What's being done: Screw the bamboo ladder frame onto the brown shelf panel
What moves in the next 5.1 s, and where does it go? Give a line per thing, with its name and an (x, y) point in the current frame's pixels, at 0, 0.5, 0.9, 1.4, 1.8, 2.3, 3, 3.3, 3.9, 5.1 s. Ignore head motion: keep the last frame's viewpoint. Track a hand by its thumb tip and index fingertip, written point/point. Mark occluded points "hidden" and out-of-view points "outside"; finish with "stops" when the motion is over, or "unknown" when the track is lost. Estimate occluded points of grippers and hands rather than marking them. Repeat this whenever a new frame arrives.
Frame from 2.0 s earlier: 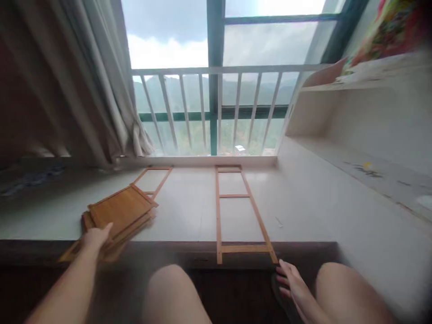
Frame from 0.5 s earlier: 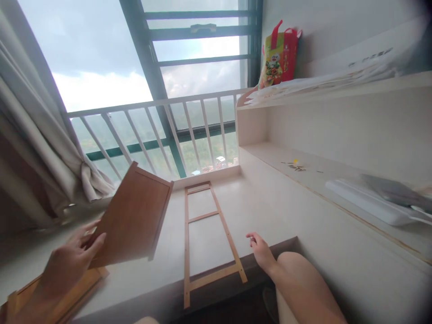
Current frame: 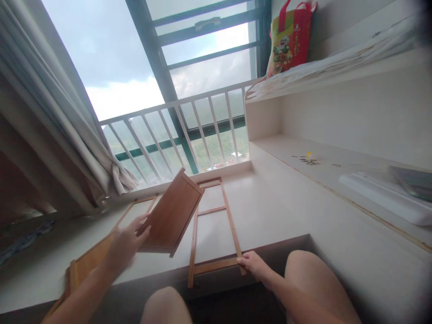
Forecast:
brown shelf panel: (170, 216) (190, 222) (205, 227) (204, 220) (206, 218) (212, 221) (222, 220) (222, 220) (209, 208) (209, 209)
bamboo ladder frame: (213, 217) (230, 208) (238, 203) (235, 202) (234, 202) (240, 198) (258, 193) (254, 196) (247, 192) (250, 199)
right hand: (235, 258)/(244, 268) (264, 237)/(270, 249) (273, 225)/(278, 234) (262, 224)/(261, 223) (252, 225)/(253, 230) (254, 205)/(260, 210) (256, 196)/(261, 206) (249, 195)/(254, 204) (244, 193)/(247, 204) (251, 201)/(252, 209)

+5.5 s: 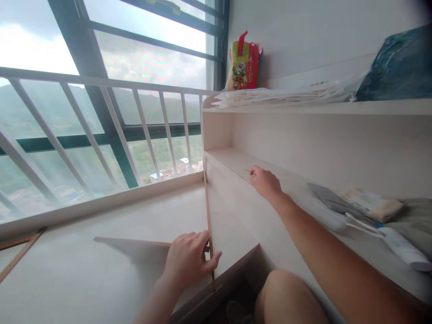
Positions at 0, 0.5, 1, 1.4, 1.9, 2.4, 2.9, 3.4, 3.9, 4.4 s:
brown shelf panel: (154, 252) (155, 249) (155, 247) (161, 244) (164, 242) (163, 243) (172, 234) (165, 231) (158, 248) (156, 271)
small dark screw: hidden hidden (232, 211) (219, 249) (217, 247) hidden hidden hidden hidden hidden
left hand: (216, 252)/(204, 250) (215, 255)/(203, 252) (219, 257)/(205, 252) (221, 253)/(206, 251) (225, 254)/(208, 251) (228, 256)/(209, 250) (220, 267)/(209, 251) (207, 250)/(202, 248) (215, 251)/(205, 253) (217, 251)/(211, 249)
right hand: (249, 178)/(250, 178) (245, 170)/(249, 167) (235, 206)/(233, 210) (224, 245)/(221, 254) (222, 244)/(220, 252) (220, 241)/(218, 249) (223, 238)/(218, 245) (224, 239)/(218, 247) stops

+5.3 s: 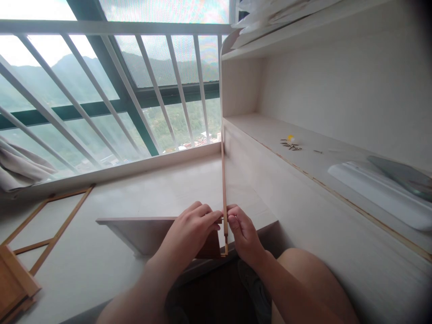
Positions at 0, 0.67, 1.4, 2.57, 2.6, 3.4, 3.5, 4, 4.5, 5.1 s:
brown shelf panel: (157, 235) (160, 222) stops
left hand: (218, 224)/(223, 223) (219, 220)/(221, 216) (232, 233)/(228, 210) stops
right hand: (231, 217)/(228, 225) (231, 217)/(225, 221) (234, 217)/(226, 217) (239, 212)/(234, 224) (239, 213)/(233, 222) (246, 219)/(234, 214) (245, 220)/(235, 216) (245, 221)/(237, 219) (246, 219)/(237, 215) (240, 216)/(239, 215)

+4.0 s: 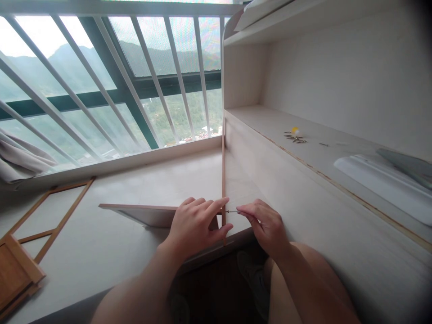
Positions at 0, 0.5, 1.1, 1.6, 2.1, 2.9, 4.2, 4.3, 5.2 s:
right hand: (245, 214)/(237, 212) (246, 212)/(236, 208) (240, 209)/(239, 208) (243, 212)/(238, 210) (240, 213)/(239, 216) (245, 213)/(242, 213) (247, 209)/(248, 229) (247, 209)/(248, 227) (247, 211)/(256, 235)

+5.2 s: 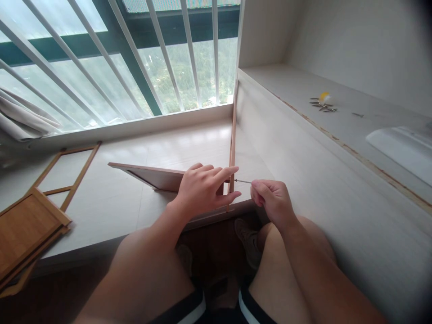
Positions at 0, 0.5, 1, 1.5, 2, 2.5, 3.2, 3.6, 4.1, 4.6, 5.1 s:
right hand: (254, 181)/(260, 203) (258, 186)/(253, 191) (255, 184)/(248, 186) (259, 177)/(258, 200) (253, 186)/(250, 191) (253, 181)/(245, 190) (256, 184)/(248, 185) (254, 186)/(247, 187) (254, 184)/(246, 182) stops

